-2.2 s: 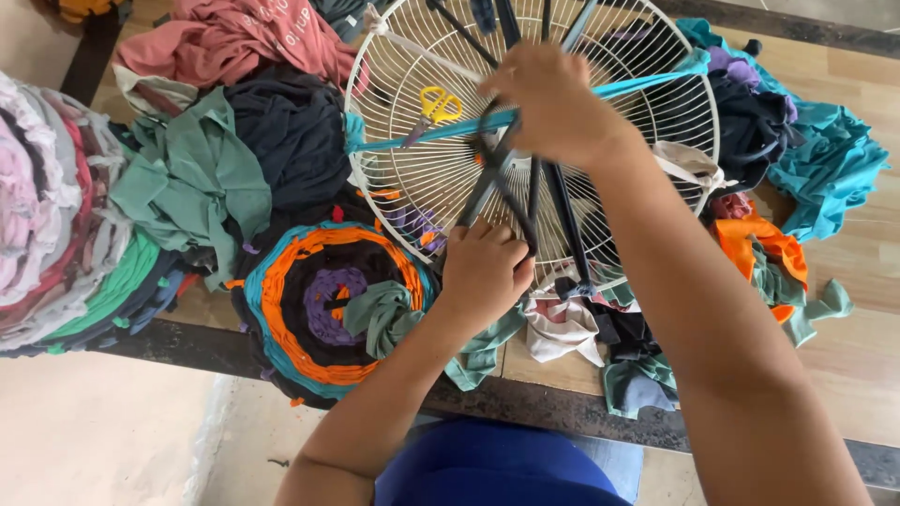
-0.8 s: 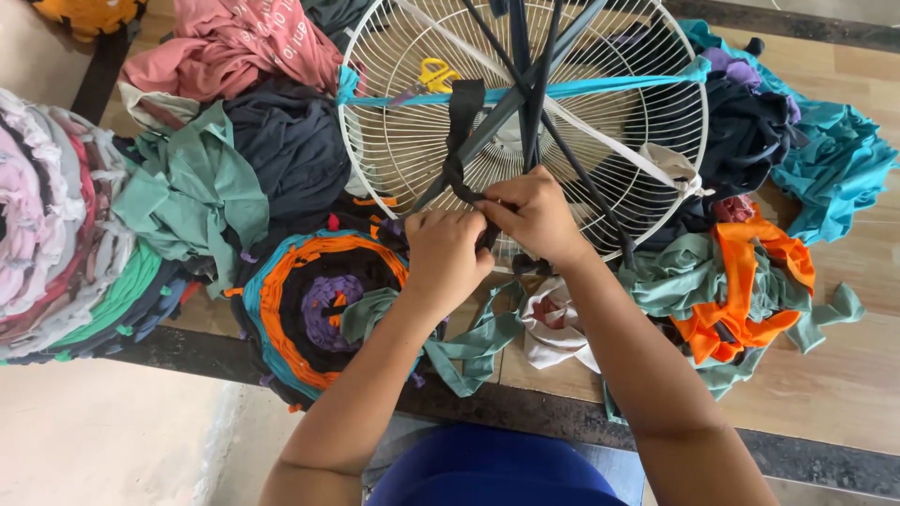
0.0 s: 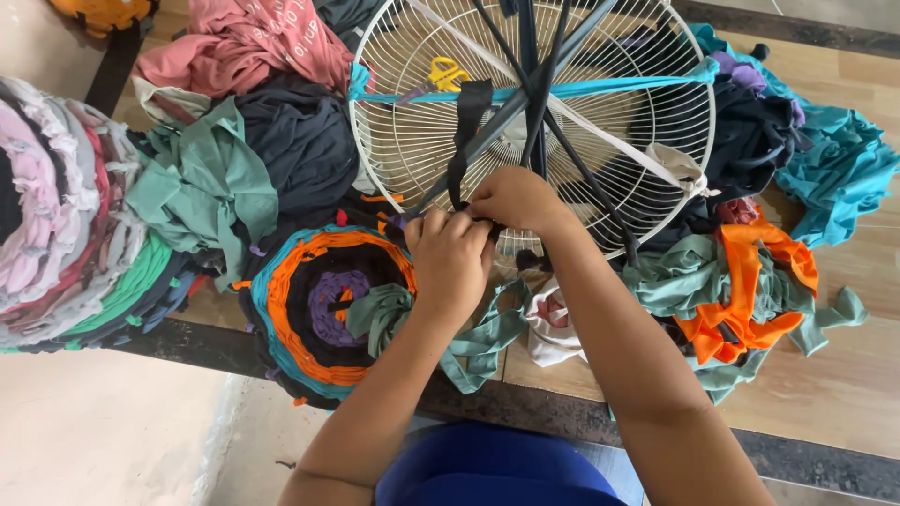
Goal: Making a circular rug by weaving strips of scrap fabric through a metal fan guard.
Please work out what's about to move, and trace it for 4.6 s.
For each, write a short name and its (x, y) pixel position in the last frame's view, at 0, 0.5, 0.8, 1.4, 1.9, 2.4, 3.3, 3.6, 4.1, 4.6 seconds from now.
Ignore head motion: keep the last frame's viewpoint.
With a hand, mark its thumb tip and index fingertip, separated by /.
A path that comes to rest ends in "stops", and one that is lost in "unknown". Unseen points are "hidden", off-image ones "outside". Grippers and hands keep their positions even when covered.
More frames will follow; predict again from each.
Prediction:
black fabric strip: (457, 186) (515, 203) (522, 207) (523, 210) (525, 208) (538, 210) (528, 216) stops
left hand: (486, 242)/(484, 229) (497, 248)/(495, 237) (505, 251)/(508, 240) (503, 251)/(506, 244) (517, 245)/(514, 224) (521, 275)/(531, 243) (522, 282)/(540, 268) (527, 294)/(539, 274) (513, 285)/(528, 273) (524, 284)/(537, 272)
right hand: (472, 210)/(475, 209) (513, 259)/(518, 243) (516, 258)/(524, 254) (519, 263)/(530, 260) (527, 265)/(536, 245) (544, 262)/(550, 256) (534, 321)/(535, 311) (531, 293)/(542, 286) (512, 305)/(518, 289) (528, 307)/(540, 300)

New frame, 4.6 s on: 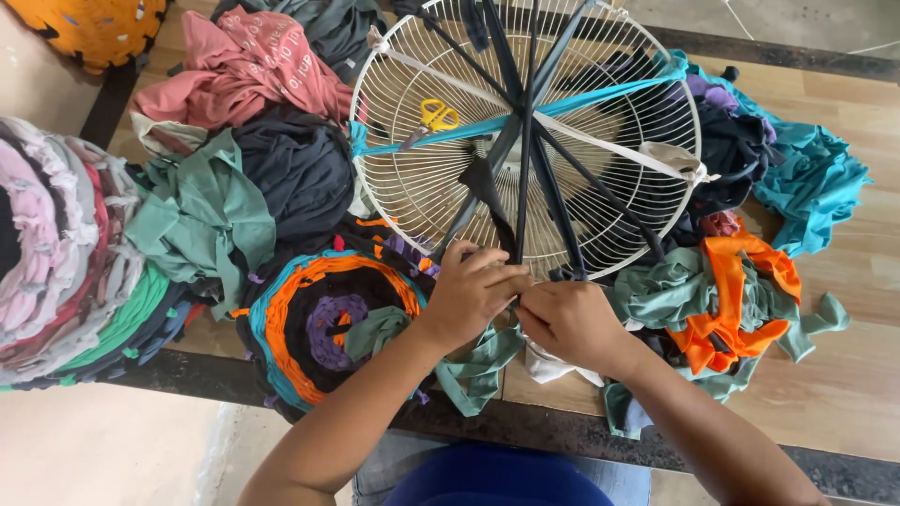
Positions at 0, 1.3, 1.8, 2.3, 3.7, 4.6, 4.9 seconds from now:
yellow-handled scissors: (432, 121) (432, 121) (432, 121) (432, 121) (594, 228) (641, 264) (623, 272)
black fabric strip: (520, 228) (527, 231) (516, 235) (508, 239) (548, 203) (540, 224) (526, 246)
left hand: (516, 294)/(528, 281) (528, 291)/(535, 279) (494, 250)/(504, 244) (518, 297)/(507, 297) (550, 238)/(552, 225) (542, 251)/(538, 252) (533, 223)/(539, 216)
right hand: (521, 316)/(532, 309) (539, 333)/(551, 325) (699, 315)/(692, 292) (549, 337)/(545, 321) (603, 252)/(589, 220) (651, 290)/(646, 240) (647, 302)/(623, 246)

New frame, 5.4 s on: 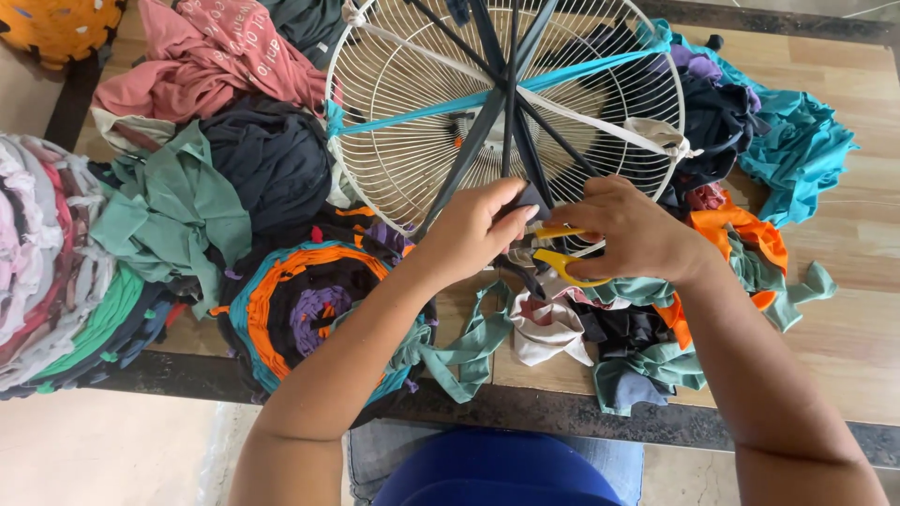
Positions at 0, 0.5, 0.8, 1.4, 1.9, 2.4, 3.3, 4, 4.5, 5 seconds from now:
yellow-handled scissors: (548, 250) (540, 254) (538, 258) (629, 262) (605, 279) (688, 261) stops
black fabric strip: (506, 171) (495, 176) (493, 181) (485, 204) stops
long black fabric strip: hidden hidden hidden hidden (611, 322) (615, 323) (620, 325) (588, 275) (666, 218) (648, 187)
white and pink fabric scrap: (548, 326) (548, 326) (548, 326) (548, 326) (548, 326) (554, 314) (521, 296) (540, 322) stops
left hand: (533, 214)/(524, 214) (535, 217)/(517, 216) (545, 224)/(537, 215) (462, 295)/(462, 291) (484, 305)/(487, 292) (550, 337)/(540, 323) (589, 347)/(593, 329) (561, 278)/(562, 267) (508, 262)/(505, 258) (520, 232)/(521, 236)
right hand: (570, 275)/(551, 222) (561, 278)/(540, 242) (554, 271)/(539, 246) (669, 269)/(660, 247) (628, 284)/(620, 268) (558, 328)/(555, 311) (681, 302)/(665, 276) (615, 289)/(593, 258) (841, 170)/(806, 190) (672, 214)/(719, 143)

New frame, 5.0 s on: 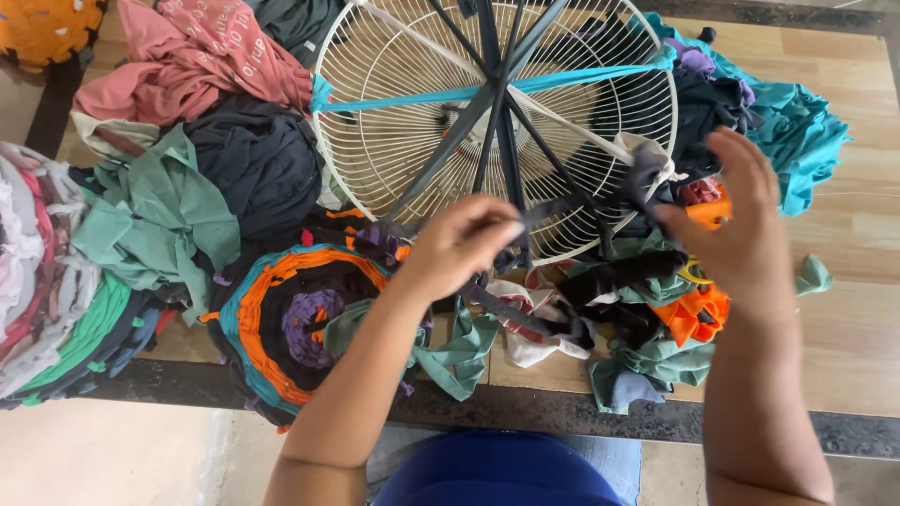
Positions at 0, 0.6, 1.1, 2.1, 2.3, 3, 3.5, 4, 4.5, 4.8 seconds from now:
white wire fan guard: (495, 101) (495, 101) (492, 99) (515, 112) (515, 112) (508, 112) (514, 111) (507, 106) (514, 113) (514, 112)
long black fabric strip: (640, 183) (660, 117) (590, 154) (518, 175) (584, 162) (586, 166) (596, 161) (577, 154) (582, 163) (579, 165)
left hand: (512, 230)/(514, 235) (447, 196)/(451, 200) (455, 183)/(460, 177) (458, 230)/(458, 221) (438, 224)/(444, 226) (437, 263)/(443, 255) (438, 268)/(434, 266) (432, 230)/(426, 223) (453, 261)/(456, 237) (458, 269)/(452, 249)
right hand: (665, 210)/(710, 138) (893, 87)/(871, 94) (493, 291)/(479, 249) (533, 175)/(519, 155) (455, 243)/(424, 200) (453, 256)/(449, 250) (474, 237)/(480, 226) (452, 258)/(449, 251) (462, 262)/(472, 255) (472, 245)/(485, 252)

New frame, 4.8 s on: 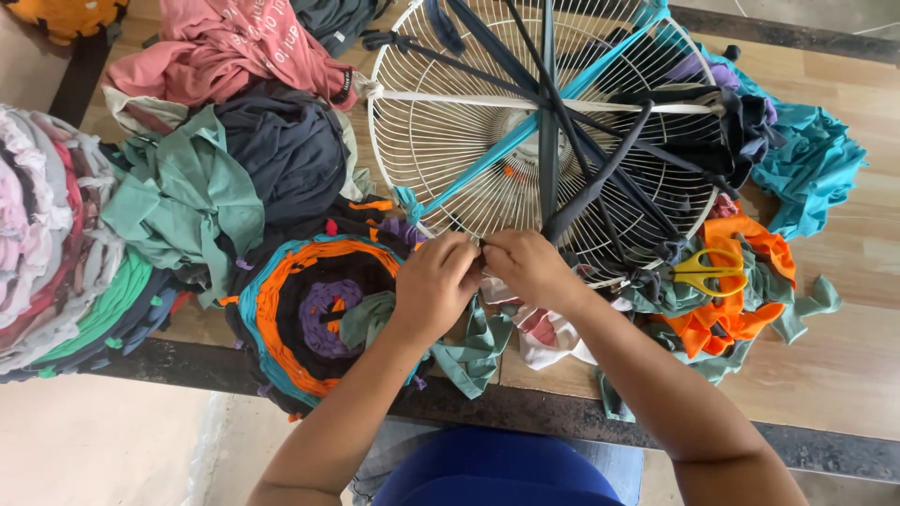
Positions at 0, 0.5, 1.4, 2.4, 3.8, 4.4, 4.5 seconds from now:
left hand: (478, 271)/(475, 251) (471, 261)/(468, 249) (471, 265)/(455, 264) (463, 266)/(463, 256) (473, 278)/(465, 265) (468, 267)/(465, 261) (468, 261)/(465, 257)
right hand: (491, 248)/(504, 255) (484, 271)/(489, 250) (476, 254)/(466, 247) (489, 269)/(481, 258) stops

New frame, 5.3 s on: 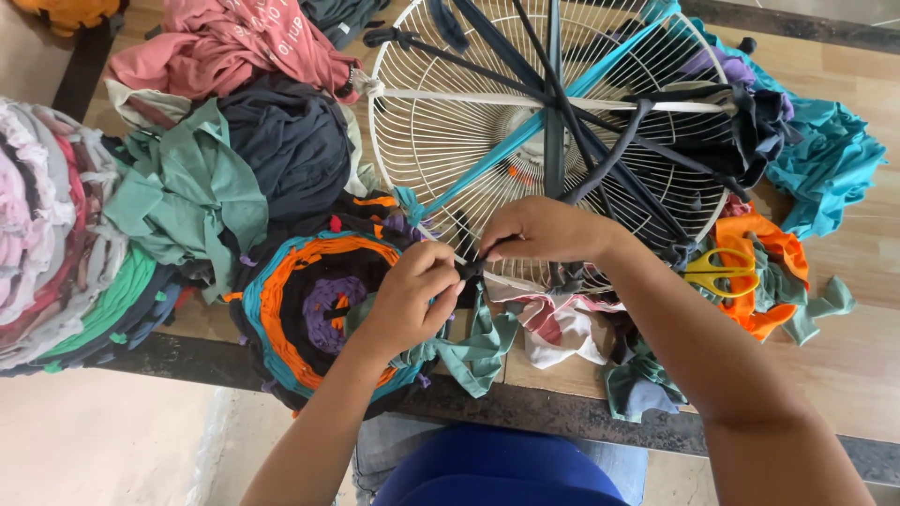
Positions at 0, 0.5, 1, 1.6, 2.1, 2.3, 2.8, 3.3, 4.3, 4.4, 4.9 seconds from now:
white wire fan guard: (551, 119) (545, 118) (553, 111) (549, 109) (520, 85) (542, 96) (540, 101) (542, 101) (540, 112) (540, 108) (550, 120)
long black fabric strip: (612, 159) (608, 161) (610, 153) (653, 94) (609, 221) (588, 249) (551, 245) (575, 263) (702, 213) (714, 208) (582, 155)
left hand: (461, 286)/(451, 282) (460, 278)/(457, 292) (434, 285)/(429, 280) (604, 312)/(619, 268) (420, 229)/(437, 217) (514, 207)/(512, 178) (554, 195)/(538, 171) (541, 157)/(560, 171) (542, 168)/(553, 149) (539, 166)/(551, 149) (611, 191)/(615, 182)
right hand: (493, 259)/(484, 251) (477, 242)/(474, 242) (467, 210)/(510, 212) (709, 87)/(703, 117) (642, 261)/(640, 263) (606, 290)/(597, 280) (561, 323)/(558, 305) (621, 340)/(607, 325) (800, 205)/(800, 193) (869, 194)/(873, 183) (687, 266)/(663, 221)

